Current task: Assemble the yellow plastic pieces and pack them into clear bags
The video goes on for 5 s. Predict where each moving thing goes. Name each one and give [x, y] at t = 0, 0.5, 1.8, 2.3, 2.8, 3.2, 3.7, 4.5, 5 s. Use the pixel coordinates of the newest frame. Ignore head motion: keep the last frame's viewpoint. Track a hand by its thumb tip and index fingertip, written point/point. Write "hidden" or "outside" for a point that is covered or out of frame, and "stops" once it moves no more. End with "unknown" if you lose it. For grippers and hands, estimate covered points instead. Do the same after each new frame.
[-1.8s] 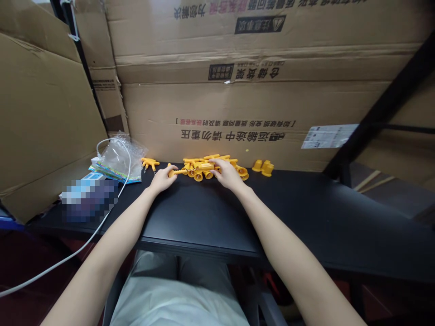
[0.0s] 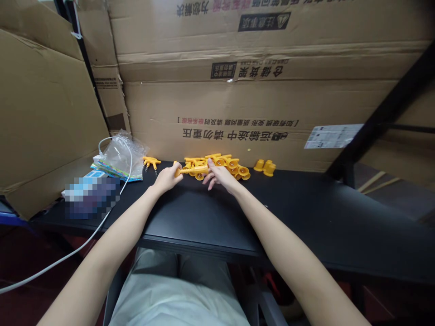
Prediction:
yellow T-handle corkscrew: [182, 171] [181, 172] [181, 174] [181, 173] [182, 173] [182, 173] [203, 148] [192, 158] [191, 160]
yellow bell-shaped plastic sleeve: [200, 169] [198, 169] [197, 172] [198, 172] [198, 172] [199, 169] [210, 159] [202, 163] hidden
left hand: [180, 175]/[181, 171] [181, 176]/[180, 171] [184, 177]/[180, 174] [185, 177]/[181, 174] [185, 177]/[181, 174] [186, 178]/[184, 168] [184, 179]/[184, 180] stops
right hand: [205, 160]/[202, 175] [202, 163]/[202, 168] [201, 169]/[202, 174] [200, 166]/[203, 175] [202, 160]/[204, 176] [204, 164]/[203, 166] [210, 165]/[209, 159] [199, 172]/[198, 160] [197, 174]/[196, 160]

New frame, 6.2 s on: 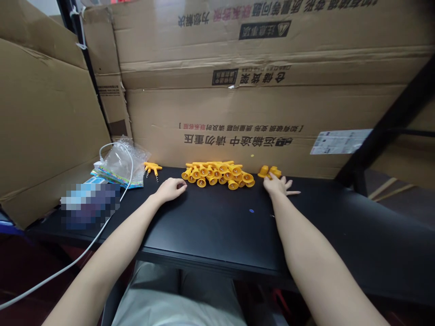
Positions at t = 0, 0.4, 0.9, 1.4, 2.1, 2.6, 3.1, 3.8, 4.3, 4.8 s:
yellow T-handle corkscrew: [155, 168] [155, 168] [155, 168] [155, 168] [166, 178] [167, 181] [170, 173] [178, 181] stops
yellow bell-shaped plastic sleeve: [277, 173] [279, 174] [296, 174] [294, 174] [292, 173] [288, 172] [277, 170] [239, 159] [209, 171] [202, 178]
left hand: [185, 186]/[186, 188] [185, 186]/[186, 188] [183, 184]/[184, 186] [157, 182]/[160, 174] [170, 182]/[170, 176] [161, 183]/[164, 178] [167, 178]/[168, 176] [174, 182]/[175, 180] [175, 186]/[178, 180] [173, 183]/[176, 177]
right hand: [266, 176]/[268, 173] [268, 176]/[269, 174] [283, 178]/[301, 171] [289, 175]/[298, 170] [281, 172]/[295, 169] [285, 168]/[288, 172] [285, 163]/[280, 169] [241, 152]/[242, 156] [208, 177]/[208, 168] [206, 185]/[203, 176]

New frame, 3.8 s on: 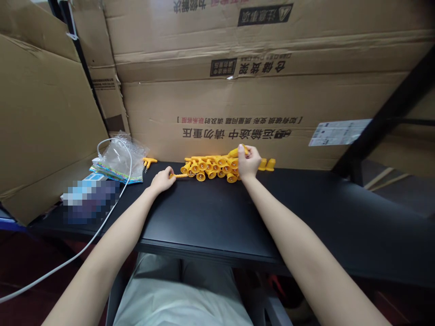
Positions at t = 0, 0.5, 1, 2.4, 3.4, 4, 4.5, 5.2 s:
yellow bell-shaped plastic sleeve: [238, 152] [207, 165] [201, 172] [200, 172] [200, 170] [199, 167] [199, 169] [200, 171]
left hand: [174, 177]/[174, 175] [174, 181]/[177, 175] [172, 178]/[175, 172] [179, 174]/[180, 169] [180, 174]/[181, 169] [182, 174]/[181, 168] [186, 173]/[181, 169] [188, 175]/[182, 170]
right hand: [240, 145]/[240, 149] [207, 171]/[207, 163] [205, 180]/[202, 170] [206, 162]/[202, 181] [204, 164]/[207, 177] [205, 173]/[202, 161] [203, 166]/[206, 173] [203, 165]/[203, 177]

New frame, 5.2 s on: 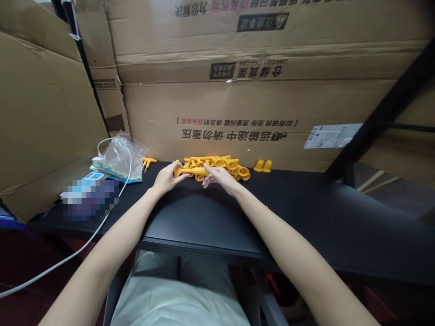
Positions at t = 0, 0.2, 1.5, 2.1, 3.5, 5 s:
yellow T-handle corkscrew: [181, 171] [181, 171] [209, 154] stops
yellow bell-shaped plastic sleeve: [199, 171] [199, 170] [212, 161] stops
yellow T-handle corkscrew: [150, 161] [150, 161] [150, 161] [150, 161] [155, 163] [169, 171]
yellow bell-shaped plastic sleeve: [259, 166] [259, 166] [259, 166] [257, 164] [266, 155] [220, 162]
left hand: [187, 175]/[182, 169] [188, 175]/[182, 169] [184, 176]/[186, 167] [184, 178]/[186, 180] [167, 176]/[166, 175] [169, 177]/[171, 171]
right hand: [202, 165]/[202, 176] [203, 163]/[202, 177] [213, 166]/[209, 154] [247, 160]/[249, 156] [260, 160]/[260, 157] [219, 166]/[219, 158]

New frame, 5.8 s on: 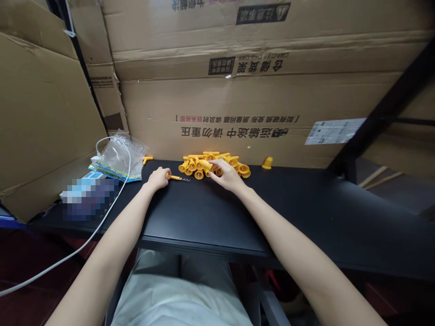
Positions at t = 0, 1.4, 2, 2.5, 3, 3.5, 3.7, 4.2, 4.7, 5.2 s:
yellow T-handle corkscrew: [174, 177] [181, 171] stops
left hand: [168, 178]/[170, 176] [181, 173]/[182, 170] [183, 173]/[185, 169] [187, 172]/[182, 168] stops
right hand: [210, 172]/[206, 163] [207, 165]/[201, 166] [209, 159]/[210, 173] [207, 172]/[203, 161] [205, 166]/[204, 171] [205, 172]/[204, 167] [204, 169]/[205, 171] [204, 172]/[203, 165] [203, 168]/[205, 170] [203, 173]/[204, 166]

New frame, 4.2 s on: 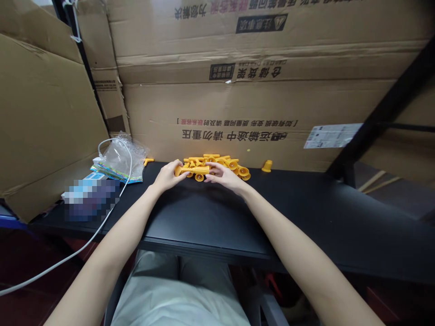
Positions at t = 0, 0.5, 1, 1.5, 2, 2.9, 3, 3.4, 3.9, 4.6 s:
yellow T-handle corkscrew: [181, 170] [182, 170] [182, 170] [183, 171] [182, 169] [182, 170] [184, 168] [223, 149] [222, 154] [226, 156]
yellow bell-shaped plastic sleeve: [201, 170] [201, 170] [201, 170] [202, 171] [199, 169] [201, 169] [203, 168] [236, 157] [233, 161] [235, 163]
left hand: [188, 173]/[183, 169] [189, 174]/[184, 169] [188, 175]/[183, 169] [189, 175]/[184, 168] [187, 173]/[183, 167] [189, 174]/[185, 166] [190, 174]/[186, 161] [183, 172]/[184, 167] [184, 174]/[185, 172] [170, 176]/[169, 176]
right hand: [204, 174]/[204, 168] [204, 171]/[206, 173] [203, 175]/[204, 169] [205, 172]/[206, 174] [203, 174]/[202, 164] [205, 171]/[206, 169] [208, 168]/[210, 166] [228, 159]/[236, 153] [224, 169]/[223, 155] [252, 166]/[258, 155]

